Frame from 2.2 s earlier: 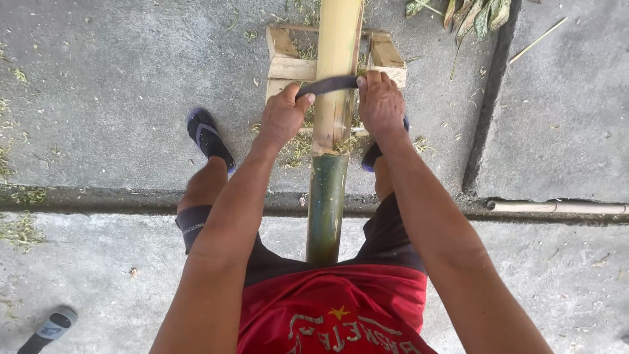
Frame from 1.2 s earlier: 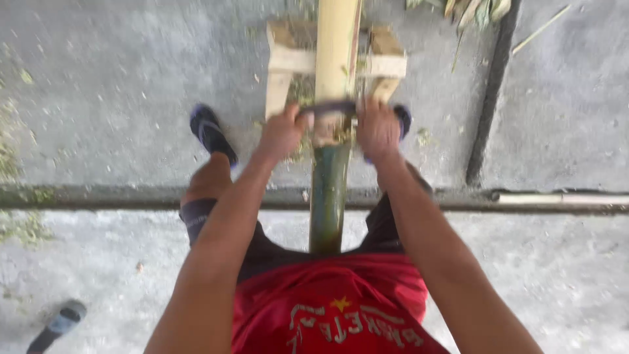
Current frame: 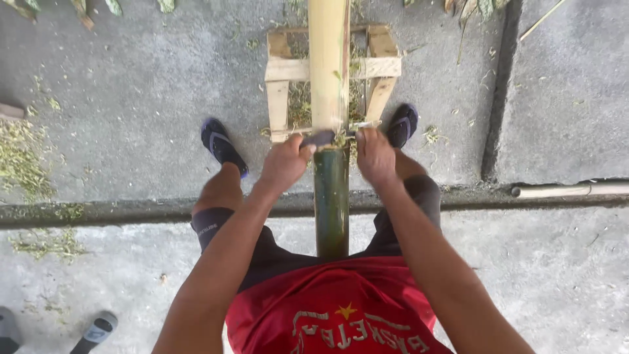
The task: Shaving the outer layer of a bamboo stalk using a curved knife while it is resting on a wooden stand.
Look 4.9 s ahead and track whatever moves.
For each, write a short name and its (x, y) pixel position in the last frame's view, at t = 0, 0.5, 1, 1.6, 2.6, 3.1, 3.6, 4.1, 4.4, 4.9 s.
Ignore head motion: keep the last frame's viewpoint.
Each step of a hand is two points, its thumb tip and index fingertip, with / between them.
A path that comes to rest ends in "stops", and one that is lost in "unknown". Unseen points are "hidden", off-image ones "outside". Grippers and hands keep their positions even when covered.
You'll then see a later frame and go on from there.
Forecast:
curved knife: (324, 137) (323, 107) (330, 126) (329, 114) (325, 115) (343, 137) (343, 138) (340, 136) (328, 116) (330, 121)
left hand: (311, 145)/(303, 147) (301, 125)/(298, 127) (312, 132)/(311, 133) (313, 134)/(311, 133) (315, 144)/(313, 140) (317, 139)/(312, 134) (320, 149)/(318, 143) (319, 143)/(317, 137) (314, 137)/(308, 137) (307, 139)/(306, 141)
right hand: (360, 127)/(364, 127) (387, 169)/(398, 153) (413, 197)/(436, 184) (413, 196)/(432, 186) (415, 200)/(434, 190) (414, 199)/(433, 188) stops

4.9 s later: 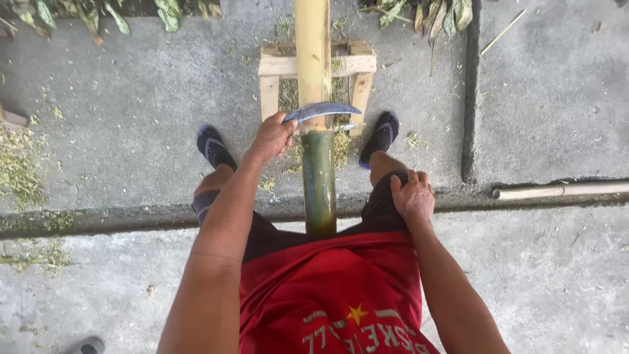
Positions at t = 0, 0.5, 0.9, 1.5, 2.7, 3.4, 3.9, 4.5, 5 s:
curved knife: (316, 109) (305, 103) (308, 111) (320, 121) (316, 123) (300, 94) (299, 100) (297, 104) (310, 123)
left hand: (295, 125)/(295, 129) (293, 129)/(295, 131) (293, 128)/(294, 132) (295, 125)/(296, 130) (294, 136)/(295, 140) (288, 121)/(289, 126) (286, 125)/(287, 129) (291, 136)/(291, 136) (293, 142)/(291, 143)

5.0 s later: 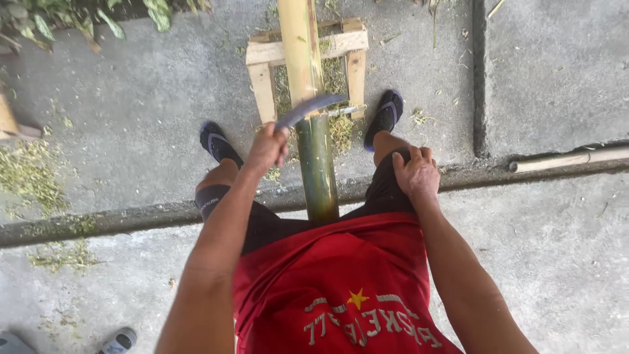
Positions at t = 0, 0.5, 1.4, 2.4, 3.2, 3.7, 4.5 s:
curved knife: (304, 108) (296, 91) (297, 103) (324, 143) (314, 117) (305, 92) (311, 110)
left hand: (288, 130)/(287, 131) (283, 114)/(285, 120) (286, 119)/(286, 121) (294, 119)/(296, 126) (297, 125)/(298, 127) (294, 111)/(292, 117) (293, 115)/(293, 120)

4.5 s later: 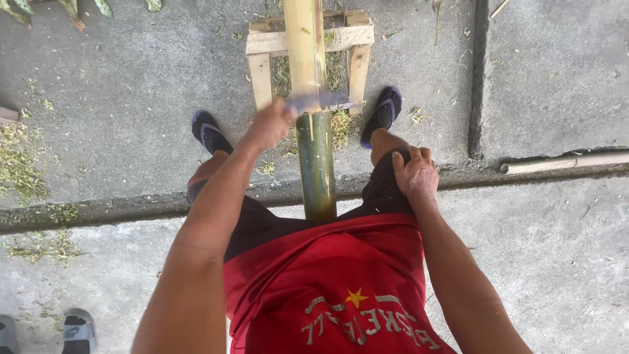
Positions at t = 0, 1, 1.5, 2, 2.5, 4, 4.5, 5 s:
curved knife: (312, 101) (291, 78) (297, 83) (300, 80) (309, 97) (319, 109) (286, 126) (235, 130)
left hand: (293, 105)/(292, 111) (285, 101)/(286, 107) (291, 116)/(292, 119) (282, 102)/(284, 111) (292, 118)/(293, 125) (298, 115)/(300, 120) (271, 149)/(273, 151) (234, 156)/(239, 165)
right hand: (397, 154)/(411, 148) (397, 154)/(413, 148) (397, 155)/(413, 148) (397, 153)/(413, 147) (397, 153)/(413, 146) (396, 151)/(413, 144) (394, 150)/(412, 138) (298, 93)/(335, 70)

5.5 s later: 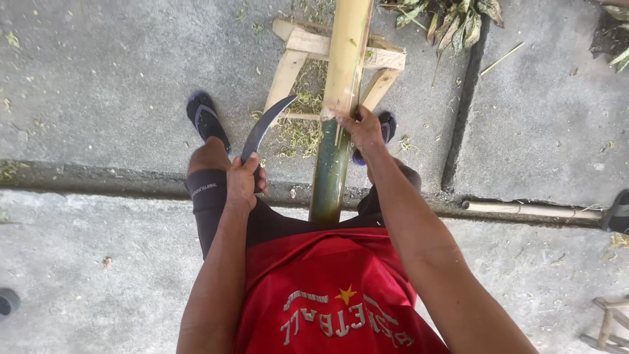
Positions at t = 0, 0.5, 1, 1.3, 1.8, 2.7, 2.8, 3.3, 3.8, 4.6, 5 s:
curved knife: (258, 129) (271, 138) (269, 135) (284, 152) (285, 150) (274, 139) (272, 134) (275, 128) stops
partly shaved green bamboo stalk: (339, 104) (345, 111) (351, 104) (357, 110) (356, 110) (344, 94) (343, 94) (343, 95) (347, 93) (343, 93) (348, 102)
left hand: (256, 154)/(256, 161) (264, 160)/(262, 166) (261, 163)/(259, 171) (274, 180)/(273, 186) (278, 178)/(275, 184) (269, 165)/(267, 172) (268, 161)/(266, 169) (270, 155)/(268, 161) stops
right hand: (336, 118)/(346, 110) (332, 168)/(342, 164) (329, 187)/(341, 174) (332, 190)/(343, 181) (329, 194)/(347, 183) (331, 165)/(329, 147) (329, 166)/(325, 149) (311, 155)/(339, 144) (315, 158)/(345, 141) (318, 164)/(339, 141) (317, 185)/(359, 163)

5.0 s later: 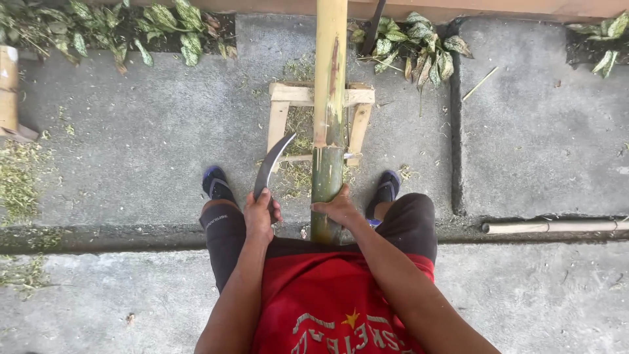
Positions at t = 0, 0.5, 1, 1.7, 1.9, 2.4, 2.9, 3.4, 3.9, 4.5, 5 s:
curved knife: (268, 162) (292, 185) (285, 172) (312, 101) (313, 98) (313, 111) (310, 125) (310, 143) (312, 91) (312, 124) (302, 106)
left hand: (267, 190)/(268, 196) (282, 206)/(281, 210) (273, 189)/(272, 199) (304, 103)/(297, 111) (305, 100)/(296, 107) (306, 113)/(296, 119) (303, 127)/(294, 134) (303, 146)/(294, 156) (304, 89)/(296, 94) (304, 127)/(295, 135) (288, 113)/(282, 121)
right hand: (313, 209)/(352, 185) (310, 213)/(339, 198) (331, 174)/(347, 155) (336, 103)/(339, 99) (335, 101)/(340, 95) (336, 114)/(343, 112) (334, 128)/(341, 126) (335, 144)/(341, 146) (334, 95)/(339, 99) (334, 125)/(341, 126) (334, 106)/(335, 108)

